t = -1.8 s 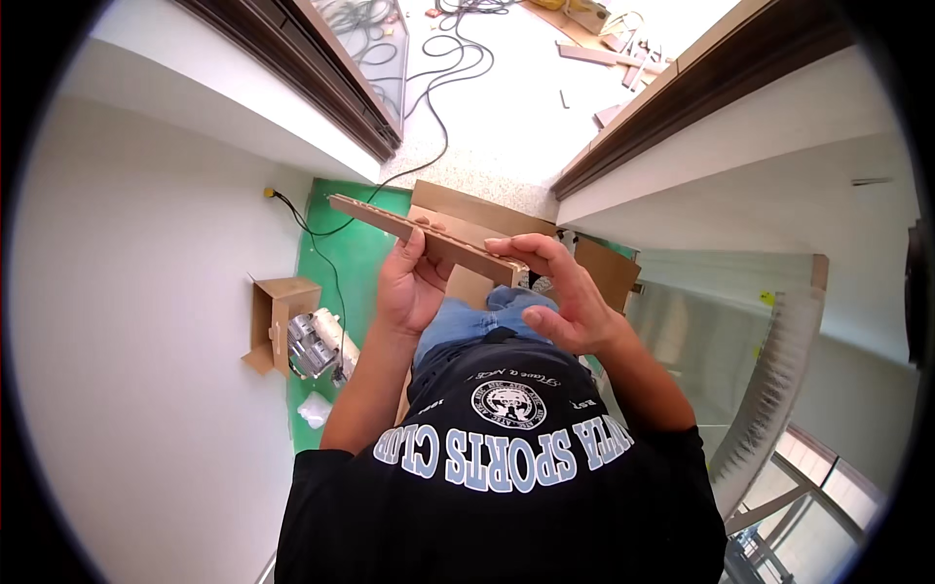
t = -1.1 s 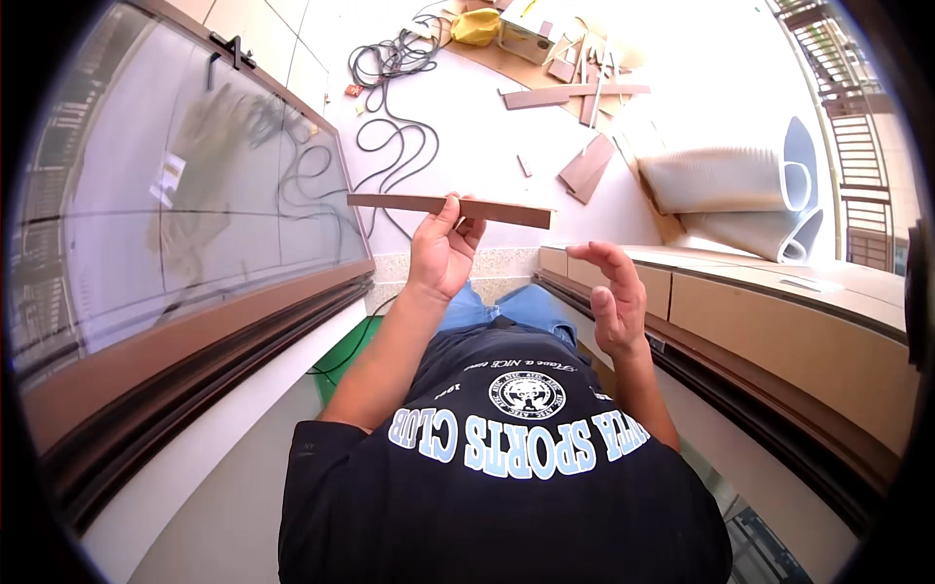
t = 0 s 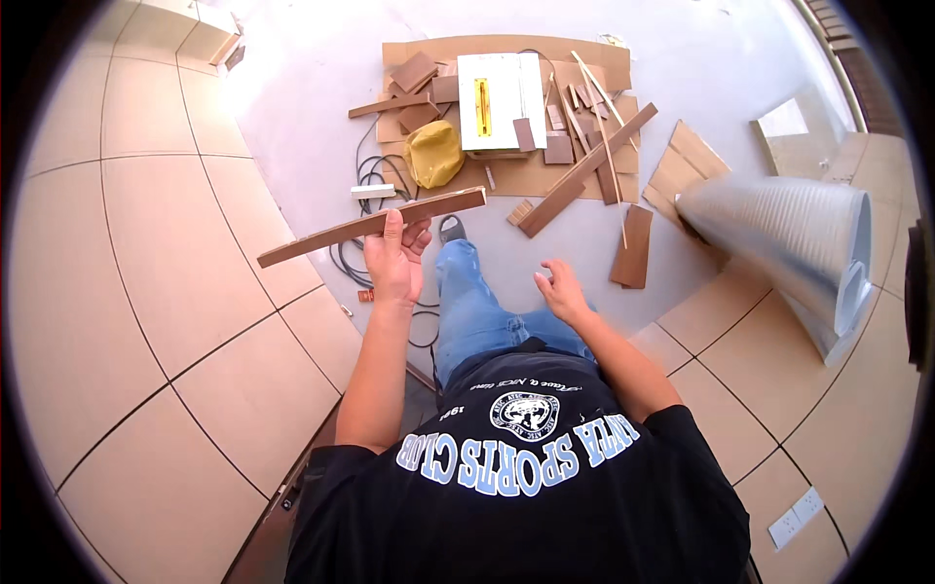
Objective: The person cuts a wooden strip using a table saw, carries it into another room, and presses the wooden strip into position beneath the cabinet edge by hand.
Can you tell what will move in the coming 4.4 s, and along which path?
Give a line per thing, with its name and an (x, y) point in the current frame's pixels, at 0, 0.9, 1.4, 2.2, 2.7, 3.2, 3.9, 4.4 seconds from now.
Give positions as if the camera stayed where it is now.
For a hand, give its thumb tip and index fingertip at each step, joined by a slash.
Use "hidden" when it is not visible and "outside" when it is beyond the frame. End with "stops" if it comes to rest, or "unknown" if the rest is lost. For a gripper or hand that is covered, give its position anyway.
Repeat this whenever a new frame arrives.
long brown wooden strip: (371, 225) (400, 93) (430, 82) stops
left hand: (388, 208)/(396, 205) (417, 87)/(420, 87) (451, 78)/(453, 78) stops
right hand: (536, 276)/(545, 263) (538, 132)/(543, 125) (510, 42)/(520, 43) (514, 33)/(524, 30) (533, 74)/(546, 70) stops

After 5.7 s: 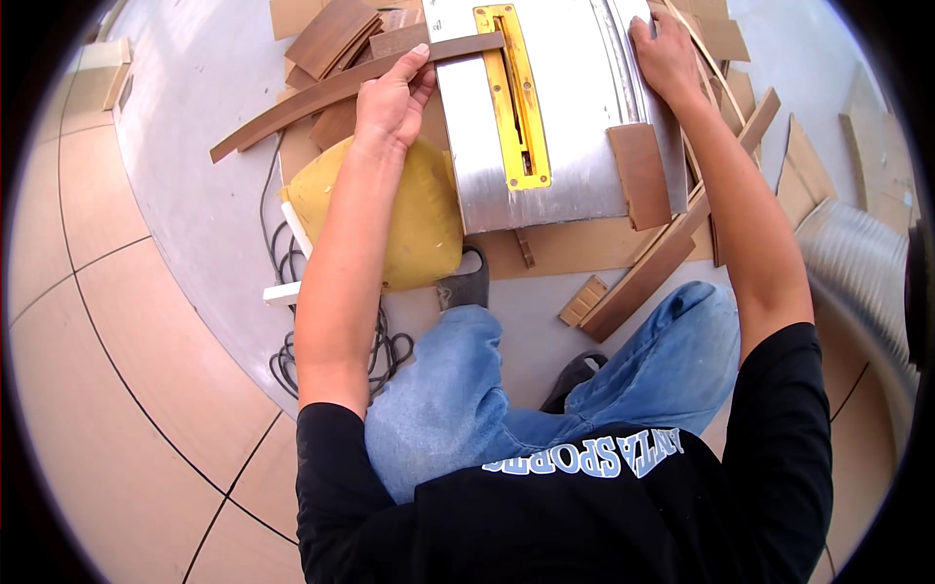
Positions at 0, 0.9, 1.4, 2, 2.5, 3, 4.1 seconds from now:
long brown wooden strip: (352, 79) (350, 83) hidden hidden (350, 91) (348, 94) (350, 99)

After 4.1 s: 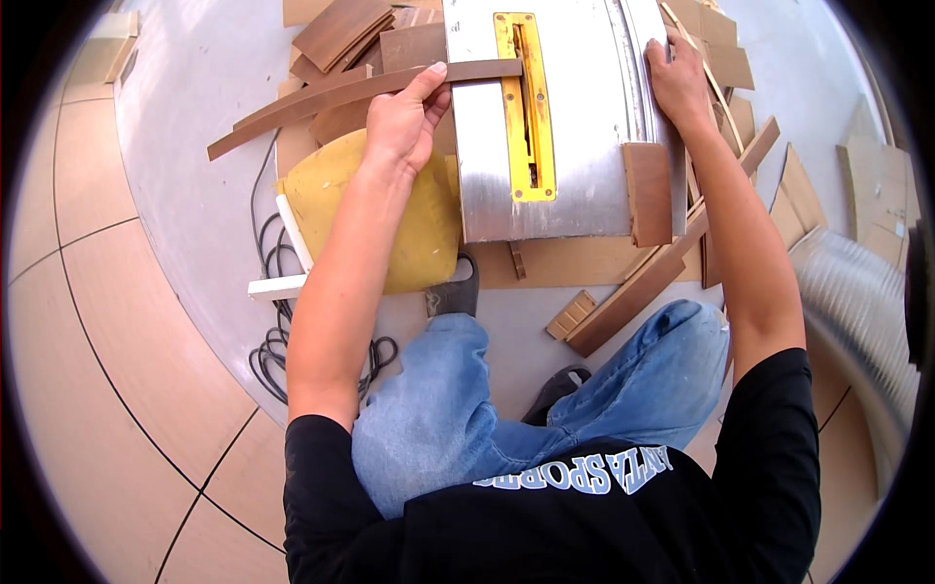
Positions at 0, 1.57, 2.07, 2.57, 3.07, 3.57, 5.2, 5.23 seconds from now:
long brown wooden strip: (361, 91) hidden (364, 82) (309, 57) (265, 124) (270, 137) (279, 158) (278, 157)

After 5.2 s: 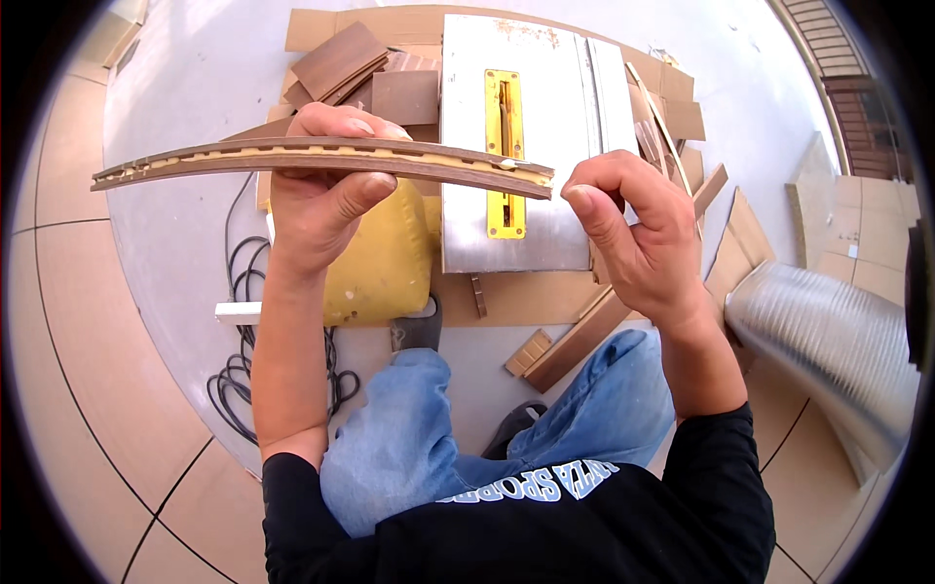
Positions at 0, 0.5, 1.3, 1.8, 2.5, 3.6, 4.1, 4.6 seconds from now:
long brown wooden strip: (320, 153) (304, 162) (280, 145) (259, 111) hidden (729, 567) outside outside
left hand: (387, 191)/(356, 136) (378, 192)/(342, 140) (331, 164)/(305, 121) (313, 93)/(322, 89) (347, 321)/(310, 291) (749, 567)/(753, 555) outside outside
right hand: (563, 198)/(569, 194) (545, 198)/(559, 178) (553, 222)/(555, 227) (556, 16)/(571, 24) (627, 502)/(631, 501) outside outside outside

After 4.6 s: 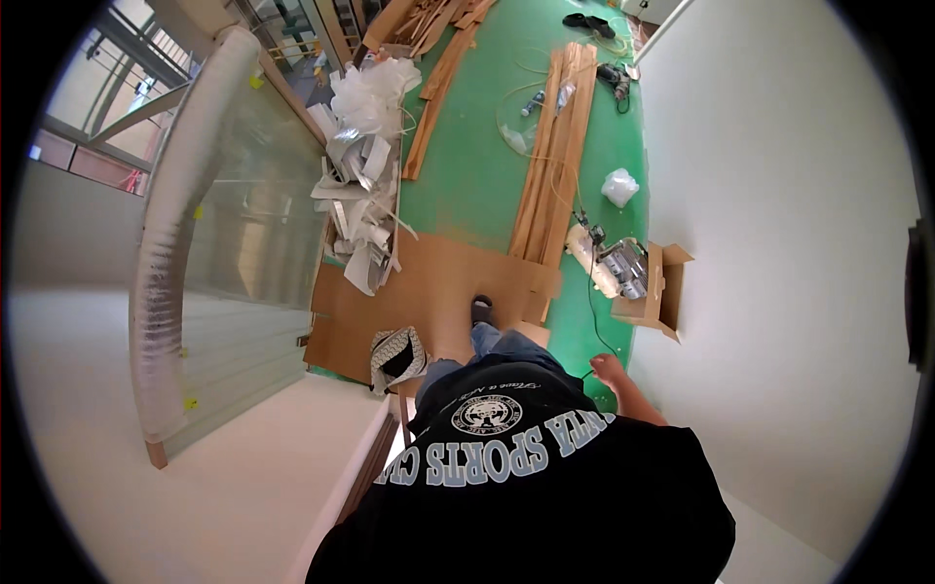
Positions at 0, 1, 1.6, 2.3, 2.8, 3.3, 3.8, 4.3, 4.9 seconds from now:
long brown wooden strip: (405, 420) outside outside outside outside outside outside (749, 9) (776, 43)
left hand: (424, 436)/(424, 432) outside outside outside outside outside outside (748, 7)/(750, 9) (775, 37)/(775, 38)
right hand: (587, 362)/(590, 362) outside outside outside outside outside outside (747, 9)/(748, 11) (794, 42)/(795, 45)

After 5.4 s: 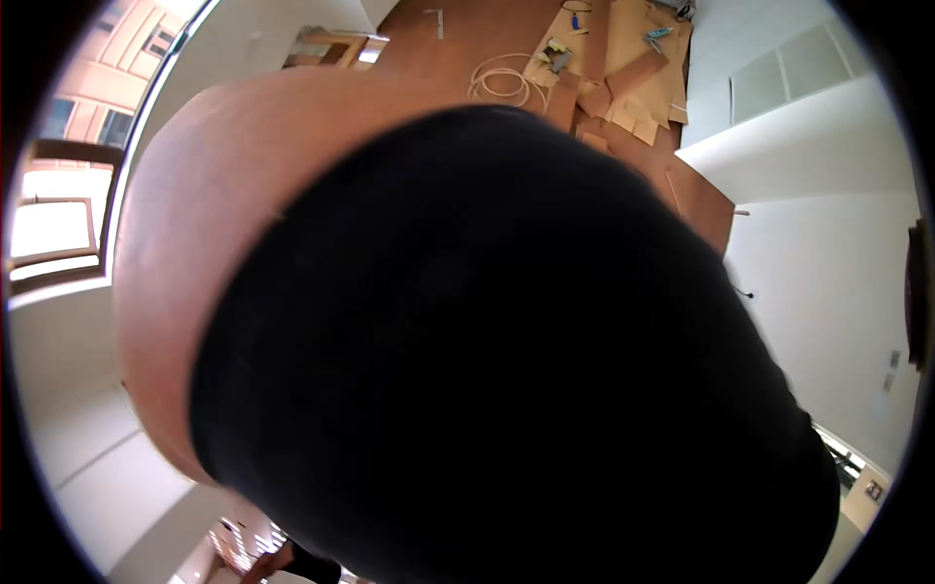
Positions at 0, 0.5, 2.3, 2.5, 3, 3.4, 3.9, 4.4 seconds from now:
long brown wooden strip: (403, 361) (307, 234) outside outside outside (423, 1) (406, 8) (405, 7)
left hand: (387, 386)/(379, 384) (311, 237)/(306, 245) outside outside outside outside (393, 25)/(392, 30) (388, 33)/(388, 35)
right hand: (344, 417)/(343, 409) (435, 83)/(431, 75) outside outside outside outside outside outside

